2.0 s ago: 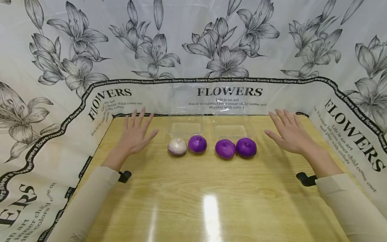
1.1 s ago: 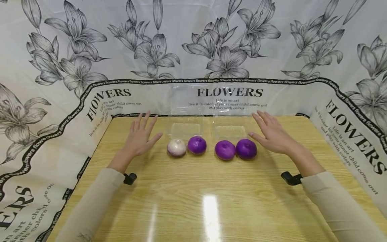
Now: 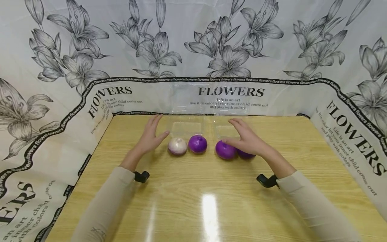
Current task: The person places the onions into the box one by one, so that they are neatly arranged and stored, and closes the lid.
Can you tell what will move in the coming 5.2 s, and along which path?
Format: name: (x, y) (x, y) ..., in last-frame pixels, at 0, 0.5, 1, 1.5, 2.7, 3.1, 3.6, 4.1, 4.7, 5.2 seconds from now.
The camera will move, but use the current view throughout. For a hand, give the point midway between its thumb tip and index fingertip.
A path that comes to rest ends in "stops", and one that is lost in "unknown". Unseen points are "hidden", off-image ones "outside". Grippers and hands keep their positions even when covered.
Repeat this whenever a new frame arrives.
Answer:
small purple onion: (198, 144) (198, 144) (198, 144) (198, 144) (196, 145) (197, 145) (199, 137) (196, 129) (187, 123) (183, 123)
right hand: (232, 129) (222, 132) (213, 136) (206, 140) (201, 143) (202, 143) (205, 136) (202, 127) (194, 121) (189, 121)

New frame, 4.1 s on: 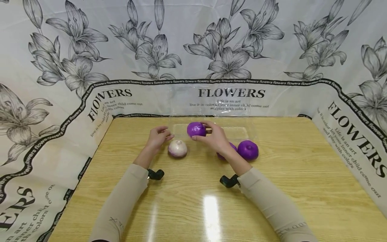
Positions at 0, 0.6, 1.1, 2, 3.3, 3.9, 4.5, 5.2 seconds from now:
small purple onion: (197, 131) (188, 125) (183, 125) (180, 127) stops
right hand: (202, 129) (194, 123) (189, 123) (186, 125) (187, 123) (188, 125) (188, 137) (185, 149)

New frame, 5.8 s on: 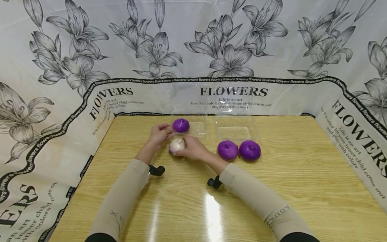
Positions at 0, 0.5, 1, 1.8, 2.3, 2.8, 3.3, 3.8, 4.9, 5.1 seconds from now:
white onion: (178, 147) (178, 148) (182, 143) (192, 132) (197, 125) stops
right hand: (183, 147) (184, 148) (186, 144) (198, 133) (203, 126) (203, 126) (202, 128) (202, 127) (211, 101) (212, 100)

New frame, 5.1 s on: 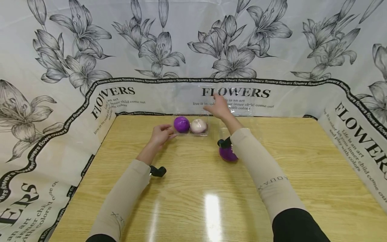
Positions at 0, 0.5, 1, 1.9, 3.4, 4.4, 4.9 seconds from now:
right hand: (215, 101) (213, 101) (214, 100) (215, 114) (216, 127) stops

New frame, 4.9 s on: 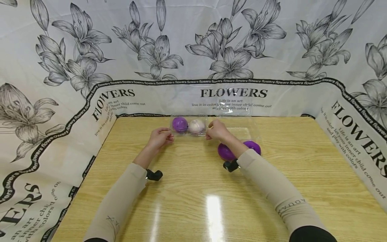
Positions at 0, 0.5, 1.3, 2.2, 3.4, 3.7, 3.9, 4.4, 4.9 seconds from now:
left hand: (177, 131) (173, 128) (178, 130) (190, 131) (210, 134) (216, 134) (219, 135) (224, 136) (224, 133)
right hand: (214, 130) (215, 128) (230, 129) (245, 131) (259, 144) (259, 147) (259, 150) (257, 153) (255, 153)

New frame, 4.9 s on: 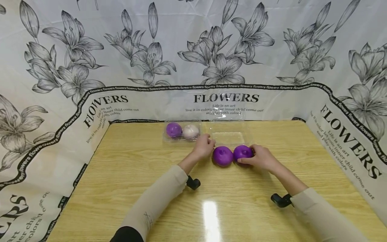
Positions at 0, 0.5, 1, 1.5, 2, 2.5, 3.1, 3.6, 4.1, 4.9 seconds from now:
large dark purple onion: (243, 155) (243, 156) (244, 156) (245, 148) (241, 140) (238, 139) (234, 134) (231, 133) (226, 134) (222, 134)
right hand: (248, 156) (248, 156) (249, 155) (250, 148) (248, 139) (244, 138) (240, 133) (237, 132) (232, 133) (228, 134)

